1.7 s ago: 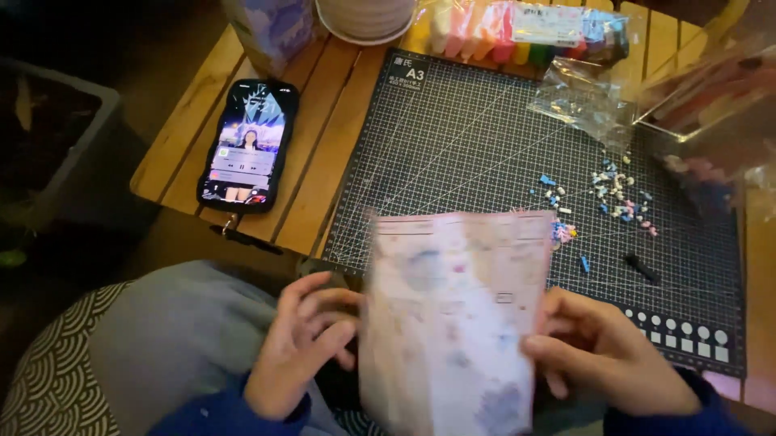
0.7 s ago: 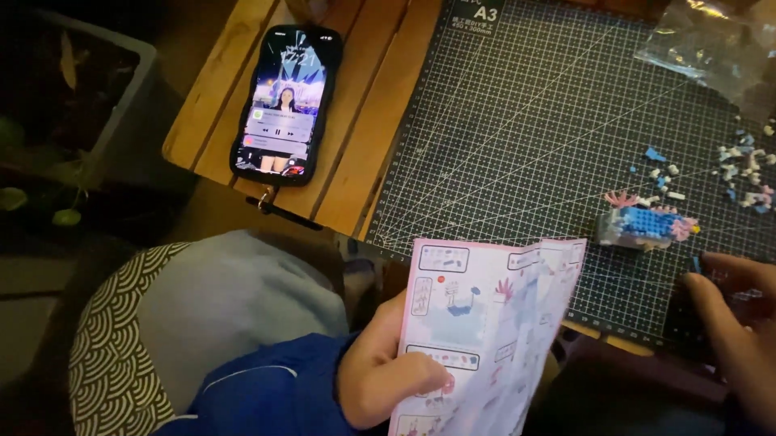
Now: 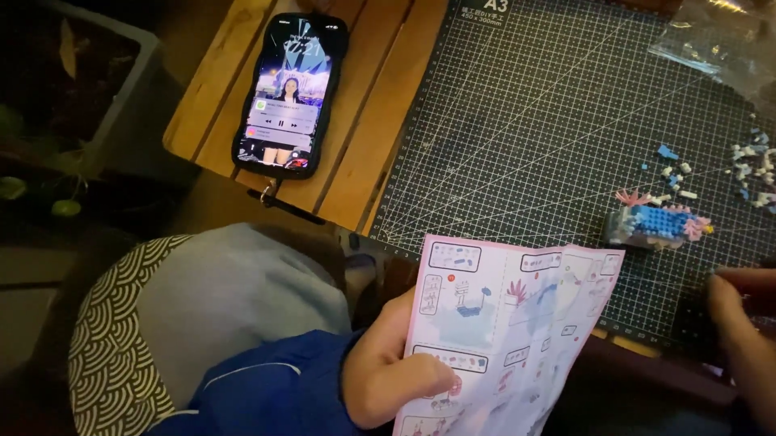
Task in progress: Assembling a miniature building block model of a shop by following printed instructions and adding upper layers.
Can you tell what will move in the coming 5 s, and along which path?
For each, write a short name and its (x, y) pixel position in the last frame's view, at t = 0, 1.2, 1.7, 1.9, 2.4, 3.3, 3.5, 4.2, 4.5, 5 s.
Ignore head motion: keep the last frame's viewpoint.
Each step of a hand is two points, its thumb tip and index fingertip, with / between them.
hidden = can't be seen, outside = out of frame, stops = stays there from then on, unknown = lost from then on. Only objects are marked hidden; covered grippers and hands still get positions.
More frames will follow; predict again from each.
pink-edged instruction sheet: (495, 361) (480, 343) (483, 330) (483, 334) (486, 334) (494, 334) (504, 338) (516, 339) stops
left hand: (452, 376)/(492, 292) (460, 351)/(484, 288) (482, 317)/(509, 259) (473, 320)/(499, 266) (487, 313)/(512, 256) (475, 332)/(489, 270) (454, 333)/(469, 274) (467, 337)/(495, 285) (469, 335)/(498, 279) (467, 335)/(501, 276)
right hand: (715, 279)/(717, 274) (743, 233)/(751, 214) (727, 229)/(736, 212) (718, 232)/(727, 216) (705, 234)/(717, 219) (682, 239)/(695, 225) (682, 239)/(695, 225) (681, 262)/(685, 242) (680, 254)/(688, 244) (676, 272)/(691, 238)

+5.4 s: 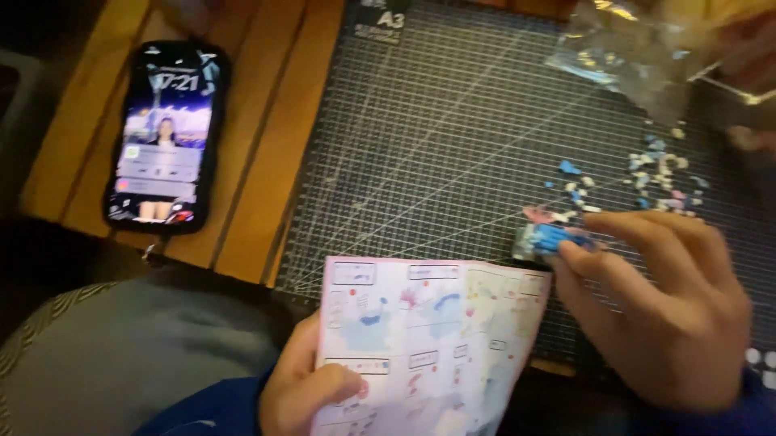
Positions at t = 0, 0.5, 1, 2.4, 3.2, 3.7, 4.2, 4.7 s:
pink-edged instruction sheet: (418, 373) (416, 376) (322, 303) (386, 232) stops
blue and pink block model: (553, 239) (558, 247) (564, 256) (557, 265) (558, 265) (555, 264) (554, 265) (561, 267)
left hand: (358, 387)/(363, 310) (418, 379)/(420, 290) (272, 241)/(295, 169) (549, 275)/(579, 234) stops
right hand: (560, 244)/(573, 259) (567, 261)/(589, 269) (567, 271)/(585, 271) (576, 266)/(584, 273) (581, 273)/(589, 264) (574, 278)/(584, 272) (572, 283)/(580, 279) (570, 274)/(585, 254)

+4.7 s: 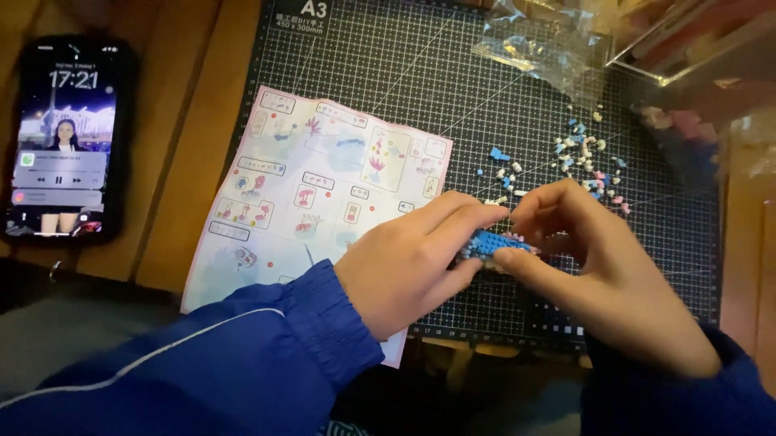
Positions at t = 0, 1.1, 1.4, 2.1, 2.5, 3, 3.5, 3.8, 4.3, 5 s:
pink-edged instruction sheet: (320, 224) (331, 233) (345, 256) (334, 272) (294, 260) (290, 298) (294, 308) (297, 309) (304, 309) (282, 287)
left hand: (476, 256)/(503, 214) (404, 290)/(395, 281) (386, 320)/(388, 318) (259, 264)/(210, 192) (215, 281)/(176, 176) (168, 325)/(197, 194) (165, 333)/(210, 209) (161, 327)/(214, 210) (172, 328)/(215, 213) (203, 276)/(217, 177)
right hand: (501, 251)/(515, 232) (518, 171)/(522, 160) (518, 173)/(521, 157) (514, 175)/(517, 163) (510, 168)/(513, 156) (516, 163)/(523, 157) stops

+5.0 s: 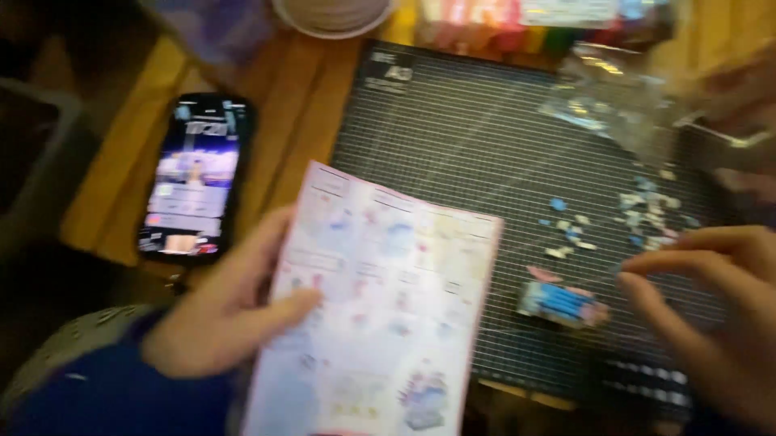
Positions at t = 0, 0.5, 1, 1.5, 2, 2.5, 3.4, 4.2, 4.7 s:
pink-edged instruction sheet: (370, 312) (390, 273) (394, 274) (405, 267) stops
left hand: (319, 299)/(330, 212) (308, 249)/(281, 146) outside/(548, 314) (552, 341)/(560, 311) (556, 341)/(557, 310) (540, 338)/(556, 304) (533, 346)/(558, 305) (518, 355)/(560, 307) (515, 392)/(564, 313)
right hand: (629, 282)/(634, 263) (583, 314)/(591, 297) (583, 310)/(590, 292) (586, 320)/(586, 304) (594, 331)/(588, 311) (575, 325)/(577, 295) (564, 316)/(572, 299) (603, 223)/(612, 218) (559, 204)/(572, 195)

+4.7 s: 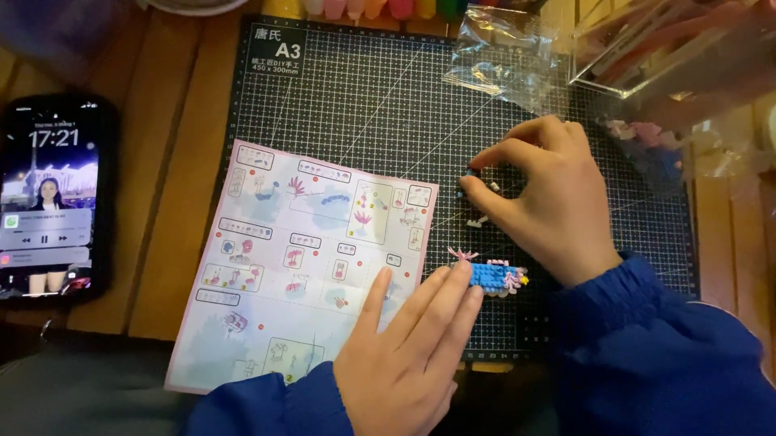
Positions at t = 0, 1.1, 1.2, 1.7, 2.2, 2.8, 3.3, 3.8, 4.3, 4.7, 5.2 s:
pink-edged instruction sheet: (308, 276) (308, 276) (308, 276) (308, 276) (308, 276) (303, 254) stops
small blue plate piece: (470, 173) (496, 279) (497, 278) (495, 274) hidden hidden hidden hidden hidden hidden hidden
left hand: (449, 374)/(480, 289) (436, 348)/(477, 288) (437, 345)/(476, 286) (441, 355)/(478, 288) (441, 347)/(480, 288) (467, 313)/(464, 270) (463, 300)/(480, 270) (469, 296)/(478, 268) (478, 292)/(457, 250) stops
right hand: (467, 179)/(478, 168) (510, 289)/(501, 267) (517, 287)/(509, 262) (503, 277)/(511, 269) (547, 268)/(562, 263) (531, 283)/(535, 256) (501, 301)/(513, 276) (507, 308)/(518, 267) (504, 295)/(515, 280) stops

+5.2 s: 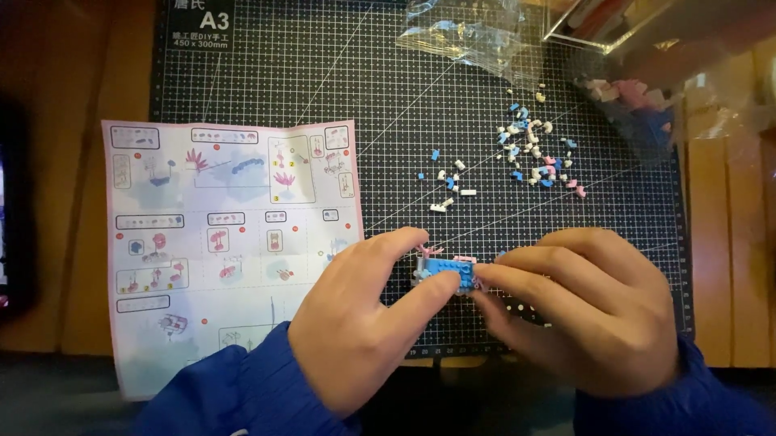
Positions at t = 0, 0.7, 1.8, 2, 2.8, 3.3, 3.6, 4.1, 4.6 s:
left hand: (443, 285)/(424, 239) (447, 284)/(425, 237) (435, 277)/(477, 272) (426, 276)/(472, 276) (426, 284)/(461, 272) (415, 281)/(471, 273) (407, 283)/(476, 278) (413, 281)/(471, 278) (427, 286)/(464, 271)
right hand: (473, 286)/(481, 270) (494, 283)/(494, 256) (500, 274)/(471, 248) (503, 270)/(469, 249) (488, 268)/(476, 267) (484, 272)/(478, 271) (480, 266)/(469, 259) stops

